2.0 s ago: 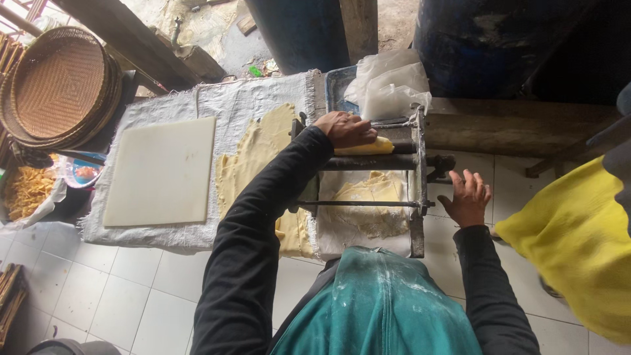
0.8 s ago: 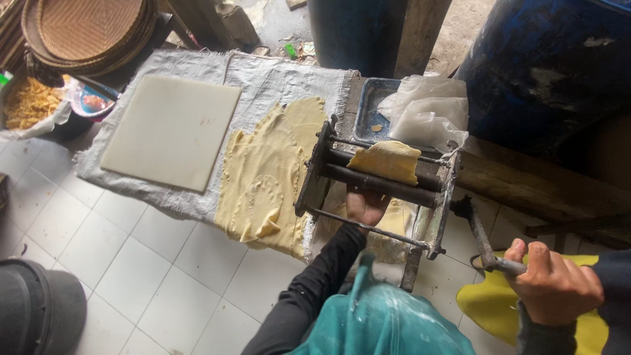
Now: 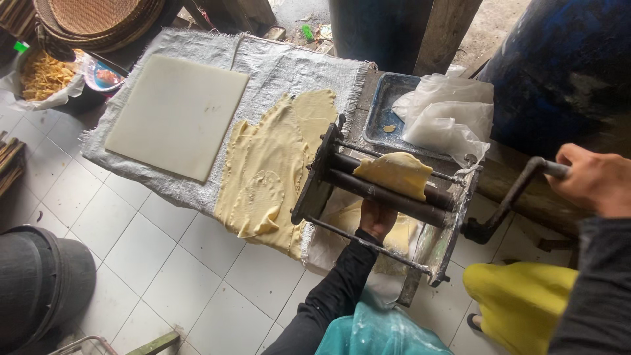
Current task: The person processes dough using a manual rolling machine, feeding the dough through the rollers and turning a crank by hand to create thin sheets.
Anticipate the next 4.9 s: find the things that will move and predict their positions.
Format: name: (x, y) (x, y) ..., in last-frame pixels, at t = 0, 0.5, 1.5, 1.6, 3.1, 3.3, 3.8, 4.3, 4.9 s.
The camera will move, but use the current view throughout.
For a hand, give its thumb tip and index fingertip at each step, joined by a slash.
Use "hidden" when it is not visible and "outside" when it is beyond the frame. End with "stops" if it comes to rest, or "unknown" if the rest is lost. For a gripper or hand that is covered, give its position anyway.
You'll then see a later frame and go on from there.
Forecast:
metal crank handle: (515, 189) (473, 242) (489, 199) (485, 211) (516, 256) (518, 188) (460, 262) (487, 271) hidden
yellow dough sheet: (396, 175) (396, 179) (389, 199) (389, 205) (364, 223) (363, 227) (350, 250) (324, 323) (217, 164)
left hand: (371, 186)/(380, 179) (362, 196)/(369, 191) (361, 212)/(364, 214) (359, 218)/(362, 217) (342, 237)/(347, 232) (343, 240)/(348, 234) (349, 255)/(355, 250) (325, 318)/(331, 309) (202, 189)/(210, 182)
right hand: (546, 169)/(563, 172) (466, 250)/(473, 255) (503, 188)/(504, 189) (490, 206)/(487, 206) (547, 249)/(566, 249) (546, 170)/(562, 172) (449, 297)/(459, 294) outside/(384, 325) (225, 195)/(219, 188)

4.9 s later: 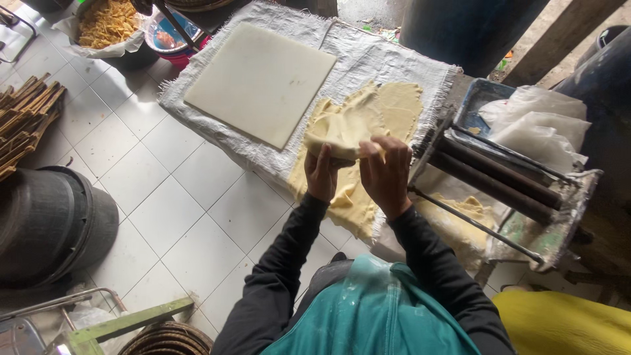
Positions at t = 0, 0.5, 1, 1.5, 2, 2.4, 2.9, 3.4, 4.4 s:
yellow dough sheet: (345, 130) (342, 154) (358, 150) stops
left hand: (325, 151)/(329, 146) (298, 199)/(302, 202) (259, 200)/(268, 202) (217, 147)/(220, 148) (229, 138)/(226, 137) (230, 127)/(230, 128) (229, 129)/(228, 127) (237, 231)/(237, 230) (426, 231)/(423, 217)
right hand: (364, 156)/(366, 148) (352, 211)/(350, 204) (310, 212)/(308, 207) (286, 164)/(282, 171) (290, 169)/(288, 170) (287, 170)/(287, 171) (287, 175)/(286, 179) (290, 233)/(291, 234) (451, 299)/(450, 292)

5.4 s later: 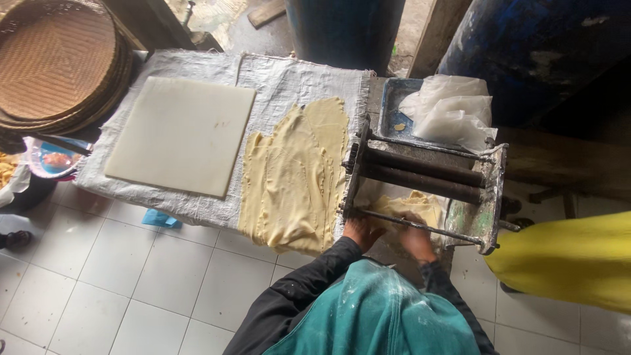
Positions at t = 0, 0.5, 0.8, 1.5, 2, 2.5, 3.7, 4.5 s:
metal crank handle: (506, 219) (506, 219) (506, 219) (489, 211) (490, 234) (531, 238) (517, 159) (545, 190)
yellow dough piece: (392, 219) (399, 239) (436, 219) (433, 149) (432, 148) (441, 153) (409, 161) (410, 182)
left hand: (383, 230)/(371, 211) (377, 242)/(384, 231) (418, 204)/(422, 194) (448, 130)/(446, 125) (437, 130)/(434, 124) (408, 218)/(422, 212) (392, 175)/(399, 172) (392, 207)/(396, 205)
right hand: (396, 218)/(404, 213) (422, 250)/(419, 242) (470, 242)/(473, 232) (481, 231)/(505, 216) (499, 260)/(510, 270) (583, 251)/(589, 266) (553, 134)/(553, 140) (596, 168)/(593, 159)

